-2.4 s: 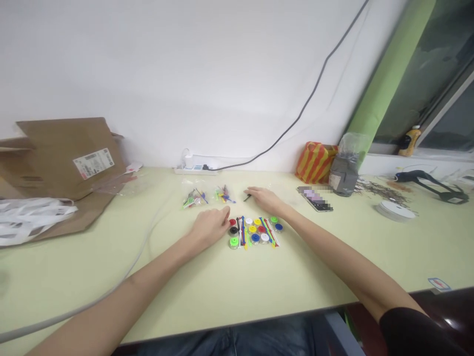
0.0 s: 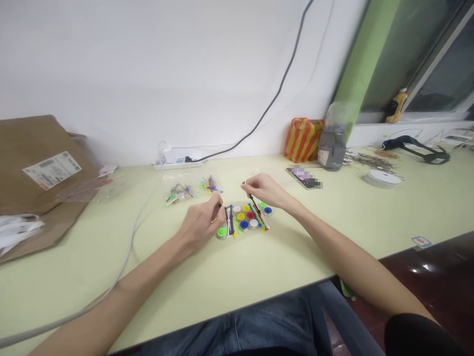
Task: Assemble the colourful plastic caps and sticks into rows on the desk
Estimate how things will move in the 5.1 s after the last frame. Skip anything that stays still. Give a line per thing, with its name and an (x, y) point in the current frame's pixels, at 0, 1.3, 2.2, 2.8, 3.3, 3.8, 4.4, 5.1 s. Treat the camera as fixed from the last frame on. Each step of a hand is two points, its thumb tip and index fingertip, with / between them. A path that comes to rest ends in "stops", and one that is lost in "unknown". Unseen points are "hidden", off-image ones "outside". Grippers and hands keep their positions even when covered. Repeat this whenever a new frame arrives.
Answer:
black round cap: (220, 205) (225, 204) (274, 221) stops
black arrow stick: (253, 201) hidden (258, 217) stops
left hand: (222, 209)/(220, 212) (230, 211)/(228, 206) (212, 201)/(206, 215) (216, 205)/(208, 219) (217, 205)/(208, 218) (214, 206)/(206, 219) stops
right hand: (245, 187)/(252, 199) (226, 204)/(230, 207) (276, 224)/(277, 218) (265, 200)/(271, 204) (266, 199)/(262, 201) (264, 200)/(259, 198) (261, 195)/(258, 196) (209, 196)/(198, 187)

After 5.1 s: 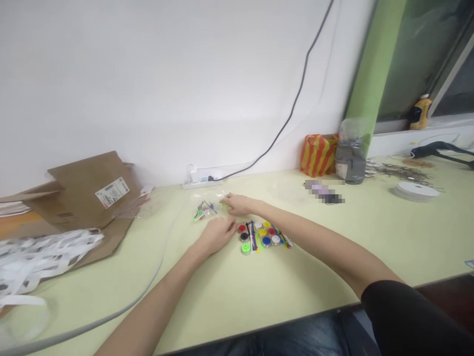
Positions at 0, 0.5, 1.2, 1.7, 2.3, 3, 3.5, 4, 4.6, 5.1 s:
small clear plastic bag: (225, 202) (250, 191) (253, 160) (280, 191) (289, 190) stops
blue round cap: hidden hidden (261, 200) (261, 200) (261, 200) (260, 200) (263, 195) (254, 212) (232, 208) (232, 215)
blue arrow stick: hidden hidden (262, 198) (262, 198) (262, 198) (260, 198) (264, 191) (254, 208) (265, 209) (264, 200)
left hand: (235, 222)/(232, 233) (237, 223)/(231, 233) (237, 223)/(231, 234) (237, 223)/(230, 233) (238, 223)/(230, 234) (237, 223)/(231, 234) (238, 214)/(239, 219) (252, 221)/(253, 218) (238, 211)/(233, 208) (237, 219)/(235, 218)
right hand: (232, 210)/(222, 201) (253, 186)/(243, 183) (261, 148)/(257, 151) (295, 195)/(290, 193) (285, 204)/(279, 196) (265, 201)/(258, 201) (261, 190)/(262, 192) (251, 214)/(253, 219) (260, 203)/(268, 213) (263, 202)/(270, 211)

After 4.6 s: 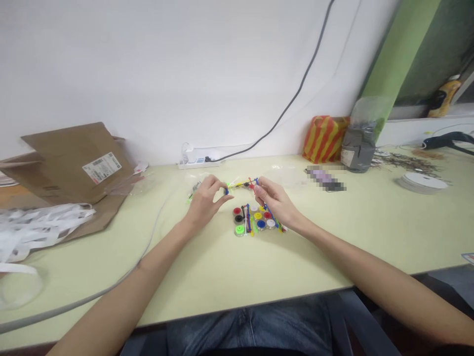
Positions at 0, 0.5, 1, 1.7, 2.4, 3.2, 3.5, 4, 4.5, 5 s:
blue round cap: (226, 191) (226, 199) (228, 210) stops
blue arrow stick: (261, 194) (261, 184) (260, 184) (260, 185) (243, 199) (205, 207) (209, 224) (219, 231) (217, 233) (216, 235)
left hand: (232, 195)/(227, 191) (231, 203)/(229, 202) (229, 213)/(231, 212) (232, 213)/(232, 213) (244, 203)/(242, 209) (200, 218)/(191, 218) (210, 216)/(198, 221) (221, 222)/(210, 227) (223, 222)/(213, 228) (220, 223)/(213, 229)
right hand: (256, 187)/(264, 198) (259, 186)/(266, 196) (259, 187)/(268, 197) (259, 188)/(266, 199) (248, 193)/(247, 202) (255, 195)/(249, 197) (258, 196)/(252, 198) (258, 198)/(251, 201) (258, 199)/(250, 201) (255, 182)/(251, 179)

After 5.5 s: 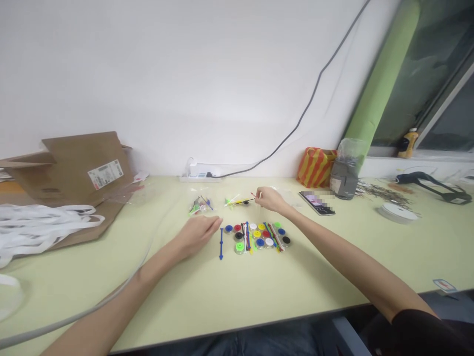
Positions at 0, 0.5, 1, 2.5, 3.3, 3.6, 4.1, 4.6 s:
red round cap: (258, 199) (243, 209) (243, 222) (230, 219) (231, 225) (233, 226) (232, 229) (232, 235)
red arrow stick: (256, 197) (247, 211) (249, 222) (261, 216) (261, 217) (263, 218) (265, 218) (266, 216)
left hand: (221, 220)/(210, 234) (239, 213)/(238, 215) (240, 224)/(236, 233) (233, 219)/(235, 220) (239, 228)/(232, 228) (237, 229)/(234, 228) (234, 231)/(239, 233) (233, 239)/(236, 242)
right hand: (258, 201)/(258, 200) (246, 216)/(246, 219) (244, 230)/(244, 233) (253, 213)/(257, 217) (253, 212)/(258, 216) (254, 210)/(259, 216) stops

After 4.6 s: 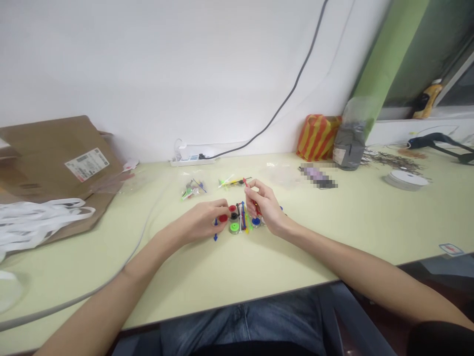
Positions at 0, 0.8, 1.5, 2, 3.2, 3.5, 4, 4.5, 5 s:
red arrow stick: (252, 196) (248, 199) (239, 198) (232, 204) (199, 221) (198, 224) (200, 226) (198, 225) (208, 228)
left hand: (226, 221)/(229, 224) (231, 220)/(227, 222) (233, 213)/(225, 219) (230, 209)/(227, 213) (203, 221)/(192, 229) (202, 224)/(190, 225) (204, 224)/(192, 227) (204, 222)/(189, 224) (212, 224)/(199, 228)
right hand: (244, 188)/(249, 193) (242, 192)/(248, 195) (235, 197)/(239, 203) (233, 202)/(235, 206) (236, 207)/(233, 196) (235, 209)/(232, 199) (234, 207)/(230, 201) (233, 210)/(229, 206) (233, 210)/(228, 206)

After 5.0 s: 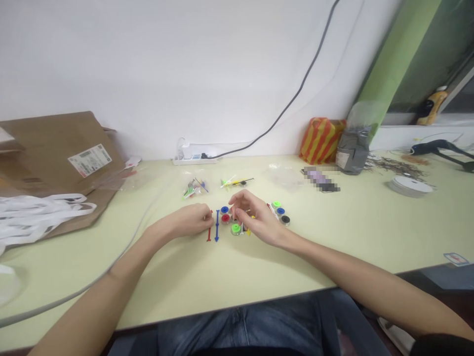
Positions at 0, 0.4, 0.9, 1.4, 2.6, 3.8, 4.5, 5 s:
red arrow stick: (210, 228) (212, 229) (213, 228) (213, 228) (212, 230) (211, 239) stops
black round cap: (243, 183) (243, 183) (243, 183) (243, 183) (243, 183) (230, 197) (234, 212) (230, 203)
black arrow stick: (245, 180) (245, 180) (245, 180) (245, 180) (245, 180) (227, 193) (236, 203) (238, 200)
left hand: (213, 225)/(200, 228) (216, 224)/(202, 228) (219, 223)/(203, 228) (217, 224)/(202, 227) (219, 213)/(201, 222) (233, 202)/(235, 201) (242, 217)/(234, 220) (234, 207)/(234, 205)
right hand: (236, 211)/(231, 207) (237, 209)/(233, 205) (237, 212)/(231, 206) (237, 213)/(230, 206) (243, 201)/(234, 193) (231, 202)/(237, 203) (235, 212)/(241, 213) (242, 202)/(244, 213)

